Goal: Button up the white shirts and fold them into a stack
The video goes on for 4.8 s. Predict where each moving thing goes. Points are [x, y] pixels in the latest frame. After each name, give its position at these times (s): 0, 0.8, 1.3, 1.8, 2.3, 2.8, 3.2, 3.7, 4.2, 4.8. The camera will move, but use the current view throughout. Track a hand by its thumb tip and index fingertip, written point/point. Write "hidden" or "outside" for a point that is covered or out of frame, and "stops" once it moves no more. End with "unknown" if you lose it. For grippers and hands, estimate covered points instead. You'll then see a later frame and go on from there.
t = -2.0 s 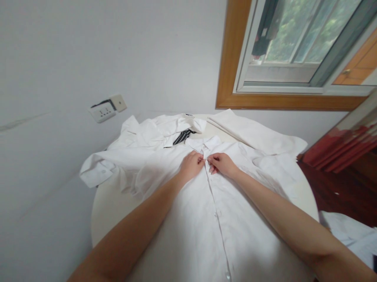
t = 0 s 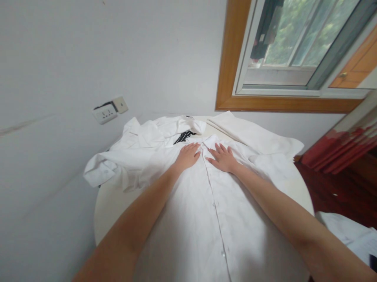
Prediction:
left hand: [198, 152]/[200, 145] [195, 138]/[194, 139] [199, 151]/[201, 145] [199, 164]/[200, 155] [199, 160]/[199, 151] [199, 162]/[201, 164] [199, 168]/[204, 166] [204, 169]/[204, 168] stops
right hand: [207, 159]/[209, 149] [204, 157]/[204, 148] [206, 156]/[205, 146] [213, 170]/[212, 159] [211, 164]/[210, 155] [212, 162]/[211, 163] [207, 171]/[209, 168] [213, 168]/[211, 168] stops

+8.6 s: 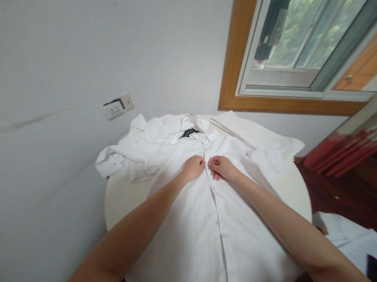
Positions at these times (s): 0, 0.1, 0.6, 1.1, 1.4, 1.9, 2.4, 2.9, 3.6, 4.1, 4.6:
left hand: [202, 162]/[204, 166] [203, 162]/[204, 166] [203, 161]/[205, 165] [204, 161]/[205, 167] [205, 162]/[204, 168] [202, 161]/[202, 163] [198, 158]/[198, 150] [198, 155]/[198, 147] [207, 179]/[210, 180] [213, 185]/[212, 184] [213, 183]/[211, 186]
right hand: [209, 166]/[209, 166] [210, 166]/[209, 166] [207, 161]/[210, 166] [208, 160]/[210, 165] [208, 161]/[211, 166] [209, 159]/[210, 165] [218, 161]/[220, 152] [220, 157]/[220, 149] [213, 188]/[217, 184] [222, 185]/[218, 188] [220, 184]/[217, 185]

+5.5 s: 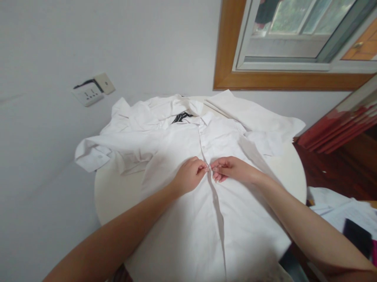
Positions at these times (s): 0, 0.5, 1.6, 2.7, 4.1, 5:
left hand: [206, 169]/[207, 172] [205, 168]/[207, 170] [202, 167]/[204, 171] [203, 169]/[204, 172] [202, 164]/[201, 164] [185, 121]/[178, 124]
right hand: [213, 173]/[211, 171] [212, 170]/[210, 170] [211, 169]/[206, 169] [211, 171]/[210, 169] [216, 168]/[211, 168] [221, 118]/[221, 116]

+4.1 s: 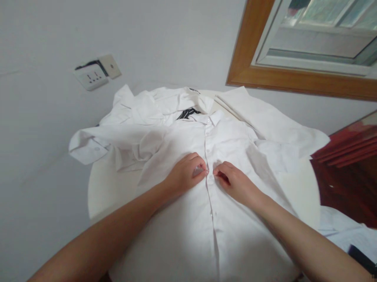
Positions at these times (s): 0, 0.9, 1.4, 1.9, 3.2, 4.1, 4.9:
white short-sleeved button-up shirt: [210, 185] [208, 186] [209, 186] [206, 163] [212, 174] stops
left hand: [205, 171]/[204, 170] [191, 118]/[184, 120] [193, 113]/[193, 115] [192, 82]/[192, 80] [210, 177]/[213, 162] [208, 179]/[203, 182] [212, 194]/[211, 189]
right hand: [220, 177]/[214, 176] [232, 119]/[232, 117] [233, 115]/[231, 114] [234, 91]/[230, 84] [220, 184]/[218, 164] [215, 194]/[215, 194] [221, 192]/[217, 192]

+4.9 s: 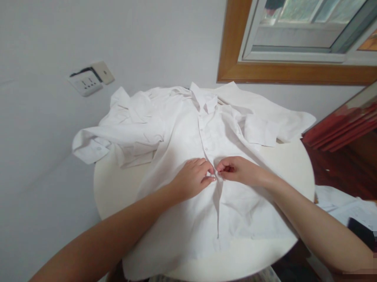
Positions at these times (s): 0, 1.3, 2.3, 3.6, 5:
left hand: [214, 179]/[212, 176] [211, 176]/[208, 178] [210, 176]/[210, 178] [206, 175]/[206, 178] [206, 171]/[202, 177]
right hand: [222, 176]/[218, 177] [217, 178]/[216, 177] [217, 177]/[215, 177] [212, 177]/[216, 178] [212, 170]/[216, 180]

